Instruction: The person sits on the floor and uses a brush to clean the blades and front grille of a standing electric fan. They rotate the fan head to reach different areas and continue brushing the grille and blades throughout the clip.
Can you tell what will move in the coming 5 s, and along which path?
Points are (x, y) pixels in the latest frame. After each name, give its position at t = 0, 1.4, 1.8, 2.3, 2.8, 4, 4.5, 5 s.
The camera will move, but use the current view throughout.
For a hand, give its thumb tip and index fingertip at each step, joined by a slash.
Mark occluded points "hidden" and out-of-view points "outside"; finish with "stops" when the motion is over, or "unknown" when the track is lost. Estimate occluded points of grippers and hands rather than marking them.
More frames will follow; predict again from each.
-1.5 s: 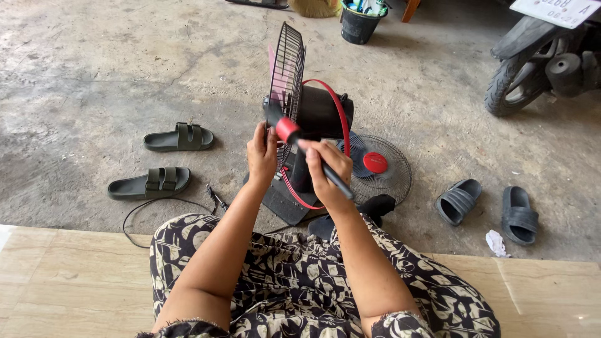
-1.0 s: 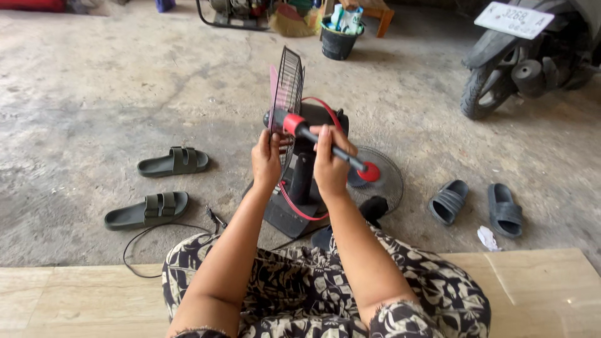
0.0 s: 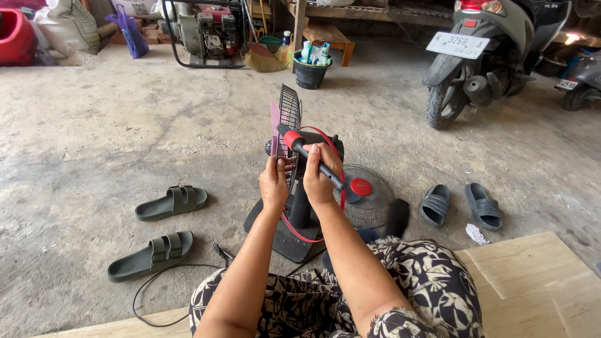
black brush with red collar: (309, 155) (331, 154) (350, 159) (346, 152) (343, 164) (327, 161) (324, 200) (327, 202)
black electric fan with pink blades: (299, 161) (302, 160) (310, 164) (311, 158) (306, 155) (304, 170) (306, 159) (304, 151)
left hand: (280, 159)/(284, 160) (273, 169)/(278, 167) (277, 174)/(282, 173) (279, 170)/(283, 170) (272, 168)/(278, 168) (275, 167)/(271, 159) (277, 178)/(277, 172) (278, 188)/(278, 181)
right hand: (315, 145)/(307, 150) (332, 147)/(325, 150) (353, 156)/(344, 159) (355, 148)/(342, 151) (350, 148)/(337, 157) (321, 154)/(316, 155) (317, 192)/(314, 187) (320, 195)/(316, 193)

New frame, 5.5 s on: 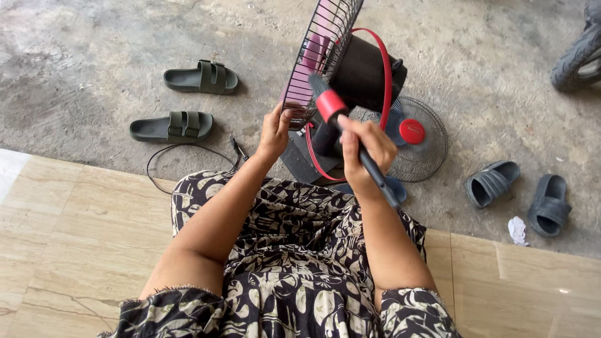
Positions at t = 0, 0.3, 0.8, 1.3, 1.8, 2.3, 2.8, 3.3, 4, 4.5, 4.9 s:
black brush with red collar: (348, 133) (343, 144) (374, 120) (384, 80) (406, 89) (402, 94) (415, 73) (401, 77) (403, 74) (392, 50) (393, 53)
black electric fan with pink blades: (336, 73) (335, 75) (337, 75) (338, 74) (344, 74) (343, 73) (349, 77) (342, 74) (340, 76) (336, 76) (334, 79)
left hand: (290, 110)/(298, 108) (285, 109)/(294, 104) (286, 110)/(296, 108) (285, 111)/(296, 110) (293, 104)/(300, 102) (277, 67)/(296, 56) (314, 76)/(312, 45) (297, 67)/(309, 58) (301, 68)/(314, 60) (303, 73)/(314, 64) (304, 74)/(314, 66)
right hand: (345, 132)/(339, 128) (346, 138)/(337, 134) (374, 112)/(364, 109) (380, 78)/(377, 70) (420, 80)/(399, 77) (414, 98)/(398, 92) (425, 80)/(411, 70) (422, 66)/(397, 69) (429, 57)/(400, 66) (402, 37)/(378, 47) (398, 39)/(377, 46)

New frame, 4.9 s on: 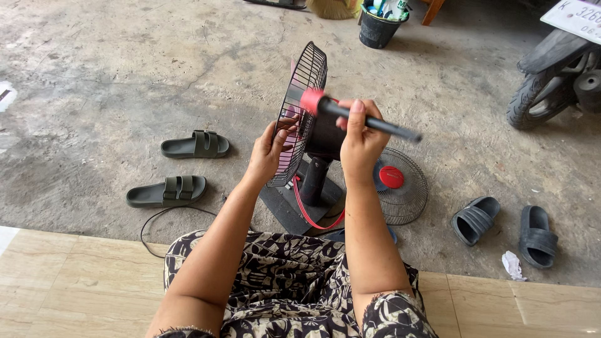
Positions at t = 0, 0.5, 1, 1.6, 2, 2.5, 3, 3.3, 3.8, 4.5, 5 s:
black brush with red collar: (349, 114) (332, 152) (300, 197) (298, 181) (331, 175) (342, 171) (346, 163) (333, 168) (330, 148) (349, 148) (338, 163)
black electric fan with pink blades: (310, 133) (310, 134) (312, 123) stops
left hand: (284, 131)/(292, 124) (283, 135)/(288, 125) (271, 164)/(271, 157) (270, 164)/(275, 160) (270, 163)/(276, 159) (270, 166)/(276, 162) stops
right hand: (351, 104)/(337, 109) (342, 146)/(328, 147) (304, 198)/(298, 192) (299, 195)/(297, 188) (343, 174)/(330, 173) (359, 165)/(344, 166) (352, 154)/(340, 154) (335, 156)/(327, 160) (332, 144)/(324, 143) (356, 146)/(342, 149) (346, 149)/(334, 156)

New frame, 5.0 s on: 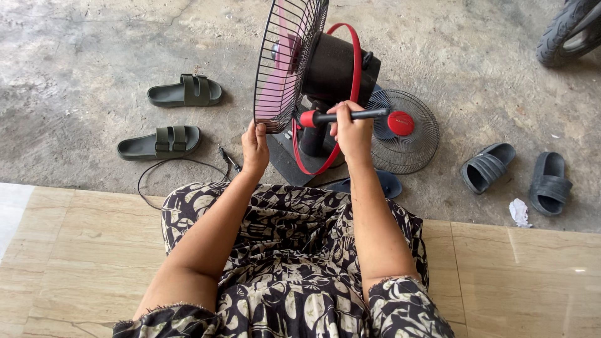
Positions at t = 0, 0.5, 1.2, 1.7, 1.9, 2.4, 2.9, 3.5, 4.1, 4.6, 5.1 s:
black brush with red collar: (338, 116) (337, 133) (315, 143) (326, 148) (335, 124) (314, 151) (301, 158) (307, 157) (334, 139) (306, 164) (278, 174)
left hand: (262, 122)/(270, 120) (262, 120)/(269, 117) (263, 120)/(270, 117) (261, 118)/(267, 114) (263, 119)/(269, 114) (260, 119)/(268, 114) (250, 117)/(267, 113) (256, 116)/(273, 115) (257, 117)/(274, 116) (255, 116)/(274, 114) (251, 116)/(272, 116)
right hand: (347, 100)/(333, 109) (342, 117)/(329, 124) (318, 128)/(311, 138) (337, 139)/(325, 142) (336, 123)/(329, 122) (322, 142)/(311, 142) (306, 161)/(300, 158) (308, 159)/(305, 155) (335, 141)/(330, 140) (305, 158)/(301, 159) (281, 172)/(280, 169)

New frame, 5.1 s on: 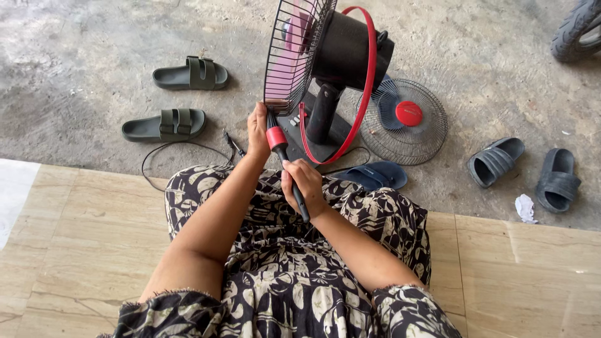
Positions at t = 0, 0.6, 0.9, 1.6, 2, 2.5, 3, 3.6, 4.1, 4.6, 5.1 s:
black brush with red collar: (286, 164) (336, 143) (304, 163) (298, 159) (298, 156) (306, 154) (324, 141) (331, 117) (334, 111) (345, 101) (371, 34)
left hand: (259, 104)/(280, 104) (271, 115)/(275, 109) (270, 113)/(272, 117) (269, 115)/(271, 111) (267, 117)/(270, 112) (270, 115)/(270, 113) (271, 115)/(272, 115) (269, 117)/(272, 110) stops
right hand: (289, 162)/(288, 159) (342, 144)/(336, 142) (308, 160)/(306, 159) (296, 155)/(296, 157) (296, 154)/(297, 154) (315, 141)/(307, 148) (331, 135)/(321, 137) (337, 120)/(330, 113) (339, 104)/(331, 105) (349, 85)/(344, 85) (367, 29)/(365, 28)

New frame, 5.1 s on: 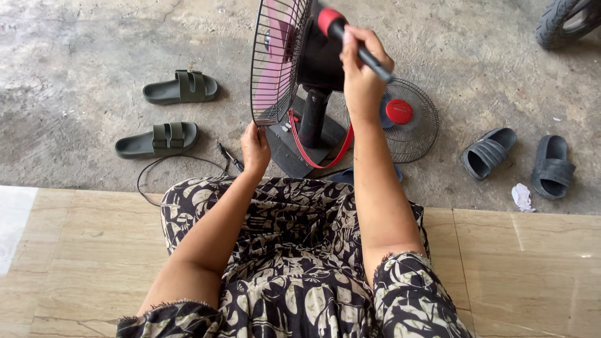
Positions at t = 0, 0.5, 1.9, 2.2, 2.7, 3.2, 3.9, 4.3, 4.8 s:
black brush with red collar: (351, 40) (348, 33) (347, 75) (337, 113) (329, 116) (334, 105) (319, 113) (321, 115) (305, 135)
right hand: (347, 36)/(345, 35) (347, 17)/(344, 25) (346, 74)/(345, 73) (333, 96)/(333, 99) (324, 108)/(325, 104) (338, 97)/(328, 103) (319, 106)/(317, 107) (322, 109)/(316, 106) (319, 124)/(306, 126)

